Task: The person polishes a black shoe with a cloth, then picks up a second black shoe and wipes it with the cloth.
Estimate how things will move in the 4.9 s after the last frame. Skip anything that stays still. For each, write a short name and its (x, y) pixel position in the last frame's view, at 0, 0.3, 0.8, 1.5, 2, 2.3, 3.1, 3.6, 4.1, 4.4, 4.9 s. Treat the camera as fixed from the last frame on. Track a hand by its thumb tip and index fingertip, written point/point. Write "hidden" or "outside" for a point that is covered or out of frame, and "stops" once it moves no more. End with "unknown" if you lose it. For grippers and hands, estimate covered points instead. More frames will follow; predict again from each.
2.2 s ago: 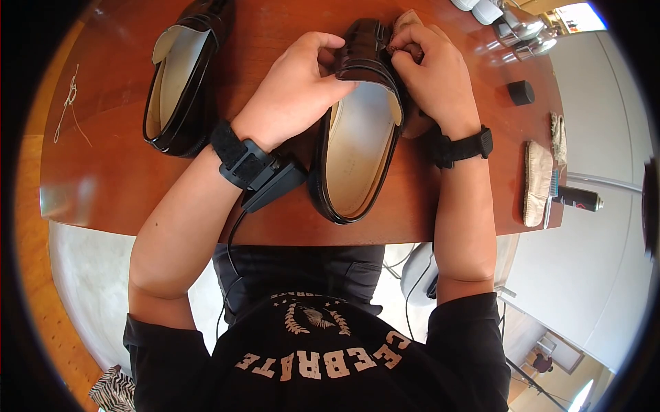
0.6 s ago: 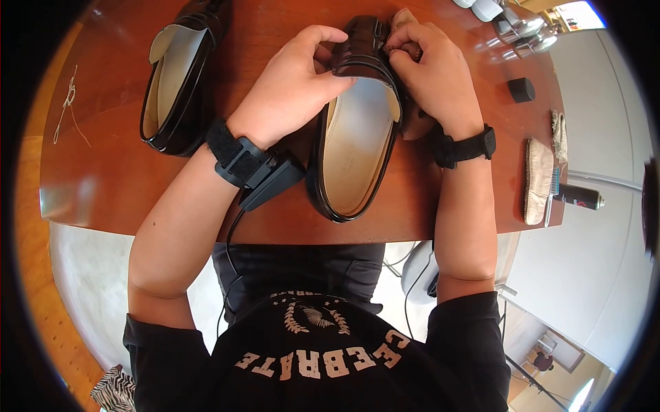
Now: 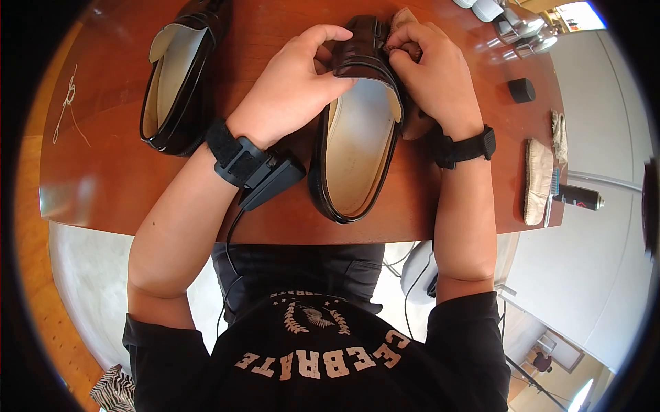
left hand: (354, 83)/(352, 41) (355, 82)/(347, 44) (352, 82)/(343, 53) (354, 83)/(350, 41) (352, 81)/(345, 47) (350, 82)/(343, 55) (355, 82)/(351, 46) (353, 82)/(354, 44) (355, 82)/(350, 49) (351, 82)/(345, 56) (355, 81)/(347, 43)
right hand: (396, 53)/(398, 51) (397, 53)/(399, 51) (397, 53)/(398, 51) (396, 53)/(398, 51) (397, 53)/(399, 51) (396, 53)/(398, 51) (403, 50)/(402, 46) (403, 49)/(401, 46) (402, 49)/(400, 47) (402, 49)/(401, 46) (388, 48)/(384, 41)

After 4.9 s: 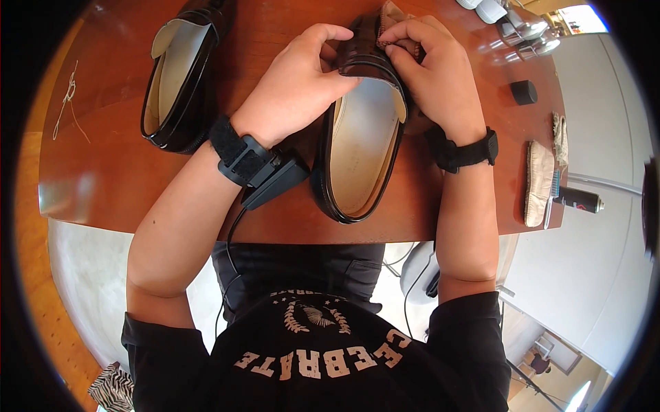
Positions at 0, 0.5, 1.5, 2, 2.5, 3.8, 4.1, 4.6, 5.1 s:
brown cloth: (407, 48) (425, 50) (414, 44) (405, 23) (406, 21) (421, 109) (419, 119) (420, 116) (420, 109)
left hand: (359, 80)/(351, 42) (359, 79)/(352, 40) (361, 81)/(354, 40) (360, 80)/(353, 41) (359, 80)/(353, 41) (356, 79)/(346, 50) (354, 80)/(343, 59) (359, 81)/(350, 42) (357, 81)/(351, 46)
right hand: (393, 48)/(389, 41) (410, 46)/(408, 40) (403, 48)/(401, 25) (403, 53)/(397, 40) (405, 51)/(394, 33) (414, 54)/(413, 49) (406, 53)/(402, 48) (405, 49)/(406, 53) (415, 47)/(413, 50)

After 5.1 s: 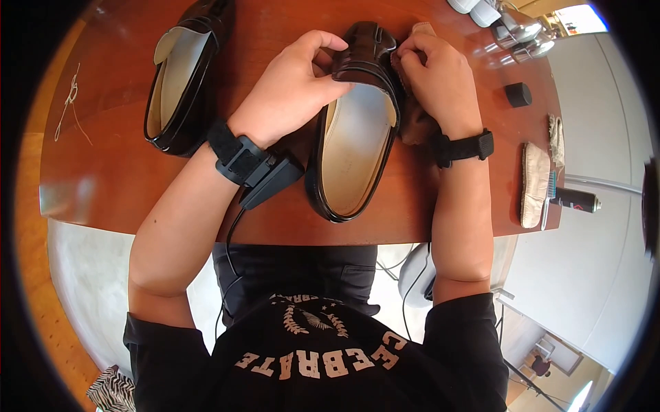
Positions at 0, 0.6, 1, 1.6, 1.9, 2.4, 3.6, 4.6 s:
brown cloth: (412, 113) (411, 104) (413, 105) (412, 108) (400, 26) (417, 28) (416, 35) (415, 115)
right hand: (407, 52)/(406, 55) (398, 53)/(395, 49) (398, 53)/(398, 46) (397, 56)/(391, 39) (396, 58)/(386, 39) (403, 54)/(396, 40) (404, 64)/(392, 53) (400, 59)/(391, 50)

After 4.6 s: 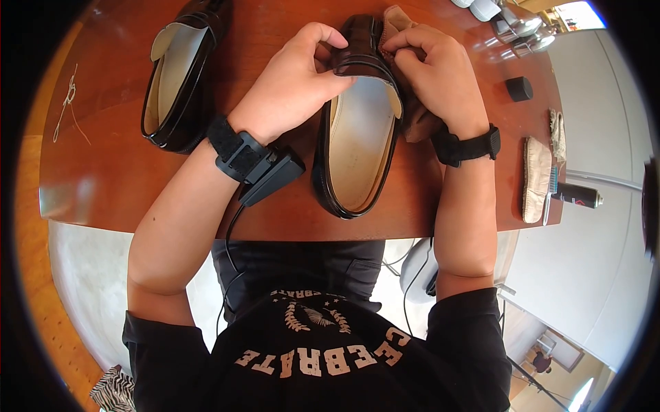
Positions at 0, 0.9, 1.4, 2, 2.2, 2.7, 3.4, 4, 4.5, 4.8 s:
black leather loafer: (359, 110) (358, 110) (358, 109) (358, 109) (358, 109) (356, 109) (356, 108) (359, 109) (350, 87) (348, 86)
brown cloth: (416, 108) (413, 107) (413, 106) (412, 106) (413, 107) (412, 105) (414, 104) (418, 106) (427, 97) (425, 100)
left hand: (353, 80)/(346, 49) (355, 78)/(344, 47) (354, 80)/(345, 44) (354, 79)/(344, 57) (354, 78)/(344, 45) (354, 78)/(347, 40) (351, 75)/(349, 40) (350, 78)/(348, 41) (338, 49)/(333, 25) (333, 47)/(330, 25)
right hand: (400, 52)/(390, 43) (407, 49)/(396, 40) (407, 49)/(397, 40) (405, 50)/(397, 41) (403, 49)/(395, 40) (397, 43)/(393, 26) (407, 50)/(399, 34) (413, 53)/(406, 37) (439, 39)/(435, 32) (434, 42)/(430, 34)

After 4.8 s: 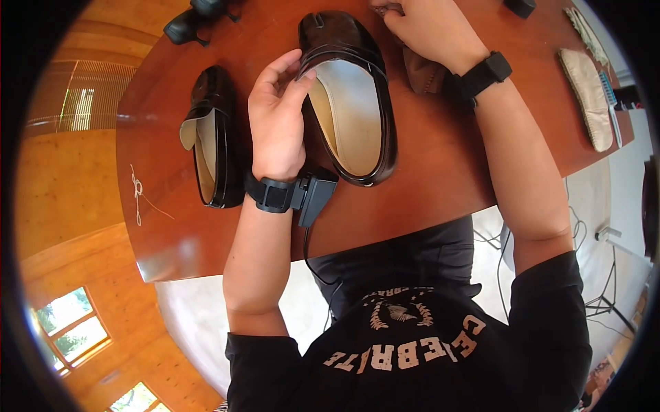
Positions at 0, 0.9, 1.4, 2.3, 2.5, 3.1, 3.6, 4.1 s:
black leather loafer: (346, 95) (341, 84) (326, 81) (323, 82) (327, 82) (355, 62) (358, 54) (392, 55)
brown cloth: (423, 68) (414, 76) (417, 103) (412, 114) (406, 104) (451, 83) (485, 71) (472, 33)
left hand: (309, 72)/(300, 54) (302, 91)/(293, 41) (293, 83)/(280, 51) (298, 80)/(279, 52) (299, 78)/(283, 50) (281, 67)/(275, 50) (288, 68)/(284, 49) (359, 93)/(338, 58)
right hand: (390, 11)/(384, 5) (378, 24)/(379, 23) (373, 75)/(375, 72) (360, 89)/(362, 83) (358, 75)/(372, 72) (388, 32)/(400, 26) (434, 36)/(441, 26) outside

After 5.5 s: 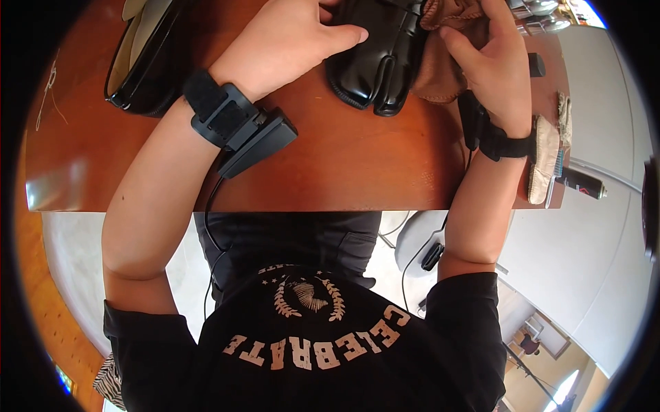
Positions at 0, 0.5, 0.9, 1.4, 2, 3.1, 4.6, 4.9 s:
brown cloth: (443, 54) (443, 86) (438, 95) (433, 92) (435, 99) (431, 97) (436, 113) (444, 104)
left hand: (355, 32)/(344, 0) (367, 47)/outside (375, 52)/(350, 1) (373, 48)/outside (374, 47)/outside (373, 48)/outside (374, 51)/outside (366, 48)/outside
right hand: (444, 16)/outside (424, 60)/(431, 32) (416, 59)/(436, 37) (413, 56)/(427, 44) (411, 65)/(426, 61) (417, 57)/(431, 56) (411, 84)/(433, 78) (420, 70)/(441, 67)

